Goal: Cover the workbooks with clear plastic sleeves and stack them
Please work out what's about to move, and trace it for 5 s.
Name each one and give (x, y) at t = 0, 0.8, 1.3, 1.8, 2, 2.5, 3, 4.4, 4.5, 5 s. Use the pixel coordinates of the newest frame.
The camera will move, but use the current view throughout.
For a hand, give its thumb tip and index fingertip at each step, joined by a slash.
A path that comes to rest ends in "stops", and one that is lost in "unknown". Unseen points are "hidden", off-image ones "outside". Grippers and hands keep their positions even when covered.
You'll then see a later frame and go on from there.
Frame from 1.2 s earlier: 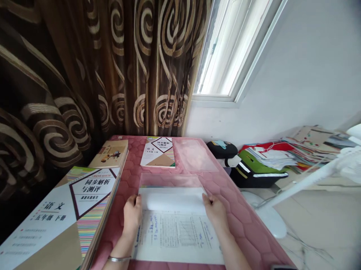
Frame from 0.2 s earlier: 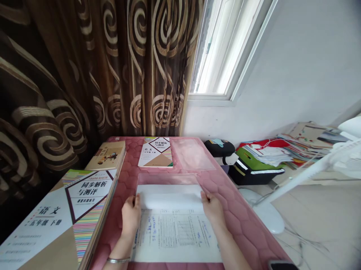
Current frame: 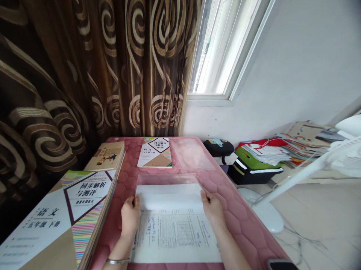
clear plastic sleeve: (168, 179) (168, 178) (168, 179) (170, 166) (170, 168) (168, 178) (168, 168) (167, 168) (167, 168) (168, 174)
right hand: (202, 191)/(200, 198) (204, 192)/(200, 197) (203, 193)/(202, 200) (205, 189)/(204, 195) (204, 189)/(203, 196) (202, 192)/(203, 199) (204, 188)/(204, 186) (204, 188)/(203, 197) stops

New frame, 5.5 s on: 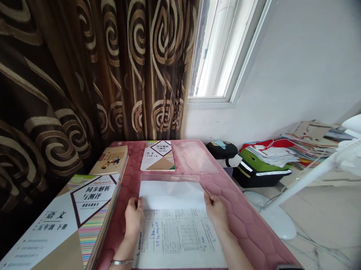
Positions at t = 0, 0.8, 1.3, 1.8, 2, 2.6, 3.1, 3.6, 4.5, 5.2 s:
open workbook with handwritten pages: (177, 220) (176, 221) (176, 221) (177, 220) (176, 219) (176, 219) (176, 220) (176, 219) (175, 219) (176, 212)
clear plastic sleeve: (171, 178) (169, 179) (171, 179) (171, 178) (171, 179) (170, 179) (170, 178) (170, 176) (169, 178) (170, 165)

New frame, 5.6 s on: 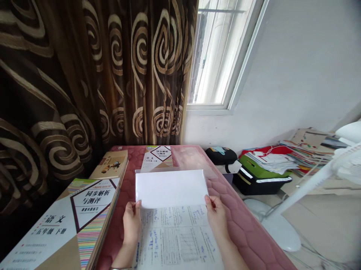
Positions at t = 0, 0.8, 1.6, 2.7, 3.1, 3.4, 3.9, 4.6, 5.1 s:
open workbook with handwritten pages: (175, 217) (175, 223) stops
clear plastic sleeve: (170, 169) (170, 179) stops
right hand: (206, 196)/(206, 202) (203, 201)/(205, 212) stops

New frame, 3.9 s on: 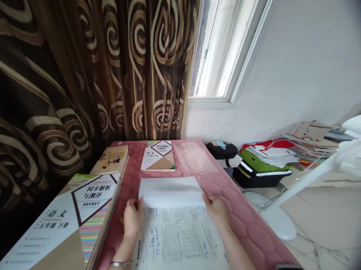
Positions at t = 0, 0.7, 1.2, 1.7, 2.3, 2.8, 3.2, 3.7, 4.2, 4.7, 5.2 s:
open workbook with handwritten pages: (175, 218) (176, 218) (175, 218) (177, 218) (174, 224) (173, 227) (172, 223) stops
left hand: (140, 198)/(139, 205) (140, 198)/(139, 205) (139, 198)/(138, 203) (152, 213)/(148, 206) outside/(180, 256) unknown
right hand: (204, 194)/(204, 204) (203, 194)/(204, 203) (203, 194)/(203, 203) (203, 193)/(202, 201) (204, 196)/(204, 201) (200, 199)/(203, 209) (200, 197)/(203, 198) (172, 216)/(172, 200) unknown

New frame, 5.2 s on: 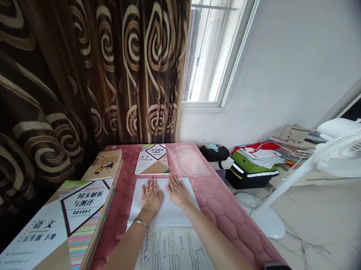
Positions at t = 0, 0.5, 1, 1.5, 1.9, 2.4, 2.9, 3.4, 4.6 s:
left hand: (158, 191)/(155, 180) (166, 188)/(164, 176) (151, 187)/(145, 178) (165, 189)/(166, 180) (156, 188)/(154, 178) (153, 187)/(149, 178) (142, 214)/(138, 202) stops
right hand: (166, 185)/(169, 177) (171, 185)/(173, 177) (179, 185)/(182, 178) (166, 184)/(168, 178) (179, 183)/(182, 179) (179, 184)/(182, 178) (156, 192)/(161, 187) (138, 179)/(145, 176) (135, 194)/(142, 190)

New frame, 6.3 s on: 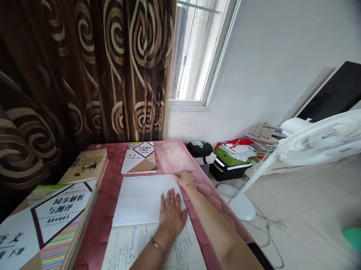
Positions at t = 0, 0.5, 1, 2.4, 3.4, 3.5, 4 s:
left hand: (187, 209)/(179, 194) (188, 210)/(181, 196) (188, 210)/(181, 196) (138, 192)/(139, 181) unknown

